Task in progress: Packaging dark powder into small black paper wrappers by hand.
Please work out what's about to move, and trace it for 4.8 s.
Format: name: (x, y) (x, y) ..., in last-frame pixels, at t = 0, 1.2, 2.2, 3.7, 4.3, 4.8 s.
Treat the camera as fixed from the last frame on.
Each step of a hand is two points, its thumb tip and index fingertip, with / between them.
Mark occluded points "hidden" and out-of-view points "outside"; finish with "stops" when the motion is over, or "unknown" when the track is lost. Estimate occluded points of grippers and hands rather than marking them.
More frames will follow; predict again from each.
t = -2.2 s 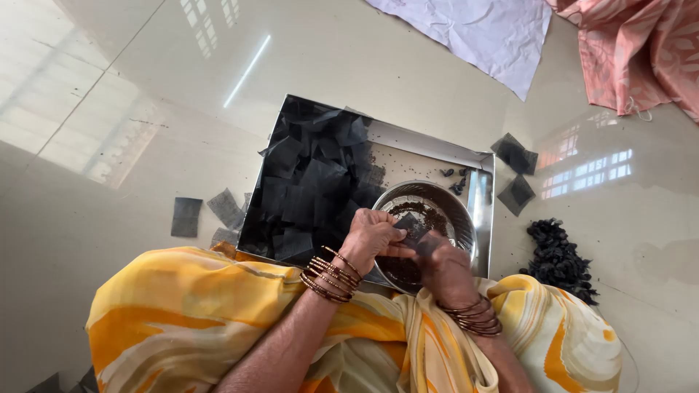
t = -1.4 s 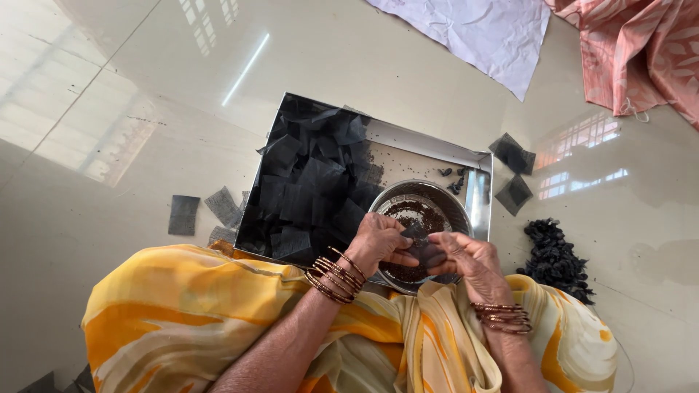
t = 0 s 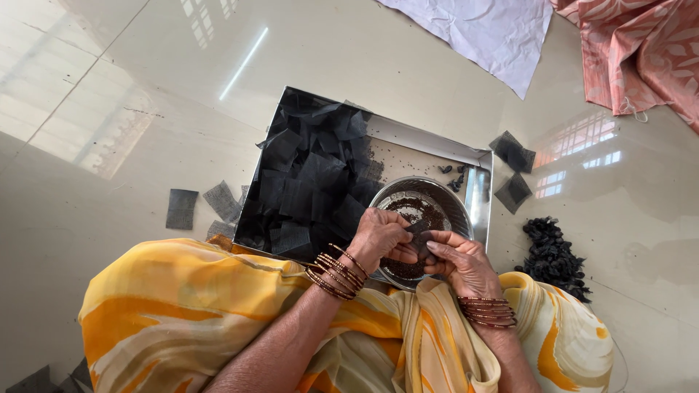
left hand: (411, 233)/(413, 231) (408, 231)/(416, 225) (415, 231)/(419, 227) (410, 248)/(411, 244) (413, 244)/(409, 243) (421, 243)/(427, 240)
right hand: (434, 245)/(428, 235) (443, 254)/(431, 234) (437, 250)/(431, 235) (426, 253)/(420, 245) (415, 259)/(418, 248) (434, 249)/(432, 240)

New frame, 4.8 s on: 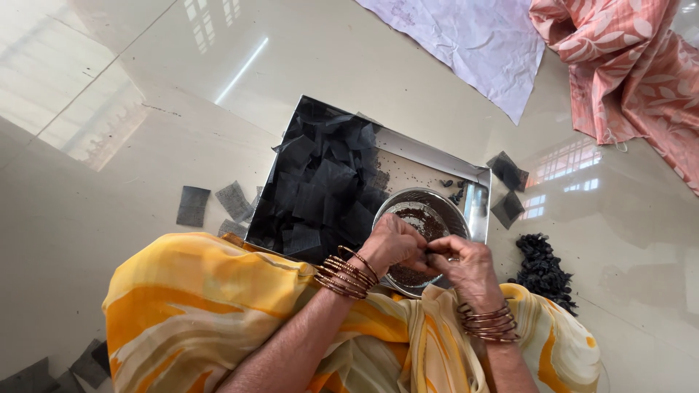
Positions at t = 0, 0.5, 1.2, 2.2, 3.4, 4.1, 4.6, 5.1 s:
small black paper wrapper: (427, 253) (432, 255) (434, 248) (450, 264) (464, 248) (468, 250) (464, 255) (463, 253)
left hand: (420, 250)/(426, 247) (428, 251)/(423, 248) (431, 243)/(429, 243) (440, 263)/(442, 260) (449, 247)/(452, 246) (448, 245)/(454, 243) (453, 251)/(454, 251) (453, 253)/(456, 253)
right hand: (432, 256)/(430, 247) (438, 256)/(433, 248) (442, 244)/(438, 237) (454, 272)/(451, 261) (472, 253)/(469, 243) (483, 254)/(471, 238) (474, 255)/(465, 246) (474, 252)/(470, 247)

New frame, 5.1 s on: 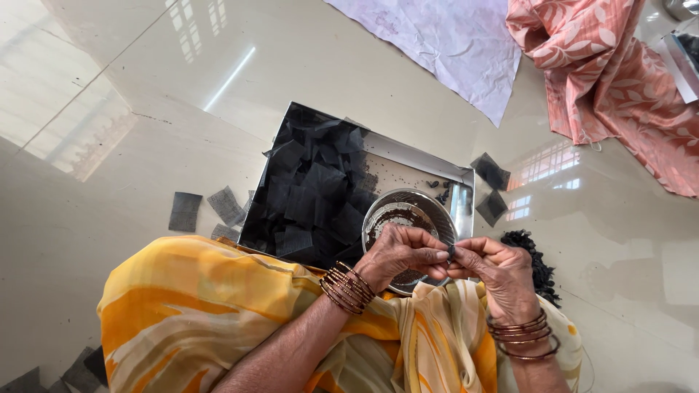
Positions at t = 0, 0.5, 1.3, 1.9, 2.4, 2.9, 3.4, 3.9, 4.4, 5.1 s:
small black paper wrapper: (451, 252) (447, 252) (453, 250) (448, 248) (449, 255) (449, 257) (424, 246) (411, 254) (417, 259) hidden
left hand: (442, 252)/(445, 252) (440, 246)/(437, 250) (440, 241)/(437, 251) (440, 239)/(435, 248) (440, 246)/(435, 254) (440, 246)/(439, 253) (415, 248)/(412, 242) (409, 258)/(407, 252) (423, 268)/(412, 252) (396, 254)/(399, 250)
right hand: (462, 251)/(458, 246) (452, 255)/(452, 251) (448, 257)/(447, 253) (449, 257)/(454, 241) (455, 258)/(451, 248) (454, 255)/(454, 251) (443, 246)/(442, 228) (417, 261)/(414, 252) (424, 255)/(425, 245) (435, 229)/(437, 223)

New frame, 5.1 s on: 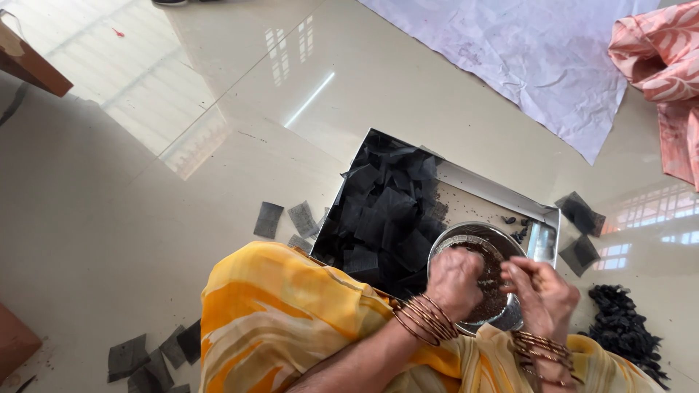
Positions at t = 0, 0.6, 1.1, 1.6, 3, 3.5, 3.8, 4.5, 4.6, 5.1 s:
small black paper wrapper: hidden hidden (489, 266) (463, 258) (474, 282) stops
left hand: (467, 283)/(472, 279) (377, 228)/(370, 216) (480, 259)/(481, 262) (462, 257)/(460, 247) (461, 276)/(464, 274) (461, 271)/(461, 274) (463, 275)/(459, 275) (465, 271)/(466, 273) (466, 269)/(464, 272) (455, 273)/(462, 273)
right hand: (514, 263)/(516, 257) (441, 235)/(440, 232) (507, 250)/(502, 245) (449, 302)/(439, 291) (491, 277)/(479, 280) (492, 278)/(487, 281) (488, 281)/(484, 279) (481, 280)/(476, 276) stops

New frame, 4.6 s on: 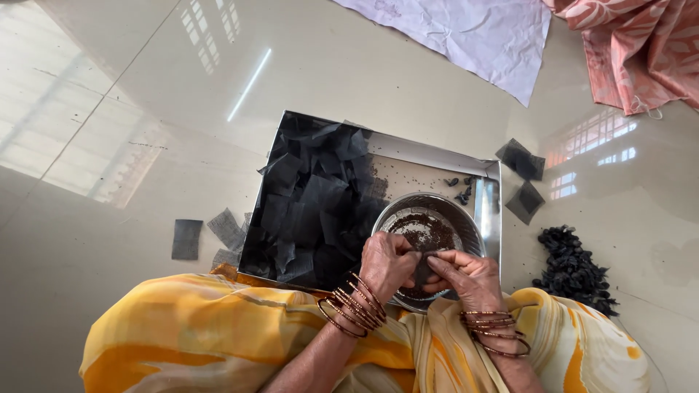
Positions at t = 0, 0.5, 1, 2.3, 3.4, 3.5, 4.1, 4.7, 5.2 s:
small black paper wrapper: (423, 267) (424, 270) (425, 266) (425, 264) hidden hidden (449, 267) (452, 289) (454, 307)
left hand: (416, 254)/(414, 258) (406, 259)/(414, 257) (413, 255)/(417, 258) (414, 261)/(420, 258) (418, 266)/(407, 253) (414, 265)/(406, 259) (435, 261)/(438, 260) (444, 278)/(438, 275) (448, 312)/(450, 311)
right hand: (433, 261)/(429, 256) (434, 264)/(431, 261) (443, 263)/(438, 258) (428, 274)/(423, 259) (420, 279)/(431, 278) (421, 274)/(433, 280) (453, 270)/(448, 262) (449, 294)/(438, 262) (460, 307)/(462, 309)

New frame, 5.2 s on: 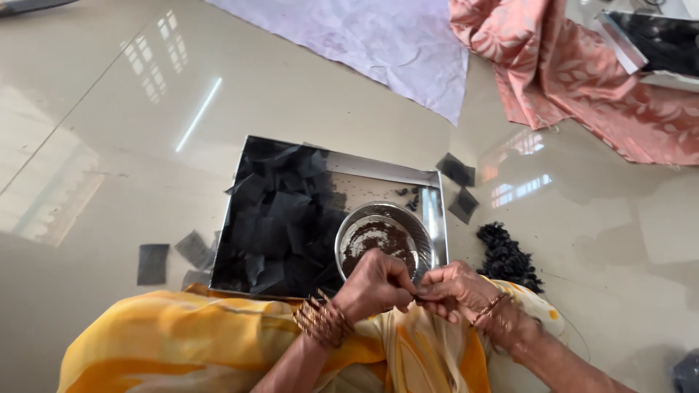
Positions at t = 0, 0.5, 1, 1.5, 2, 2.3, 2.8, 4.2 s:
left hand: (411, 299)/(412, 298) (404, 292)/(402, 292) (412, 320)/(419, 317) (397, 302)/(399, 303) (413, 331)/(419, 325) (407, 311)/(410, 314) (420, 336)/(421, 337) (415, 308)/(414, 317)
right hand: (421, 296)/(423, 298) (418, 313)/(408, 281) (427, 317)/(425, 325) (429, 324)/(422, 300) (418, 323)/(406, 315) (422, 311)/(424, 299) (449, 355)/(433, 324) (429, 311)/(431, 324)

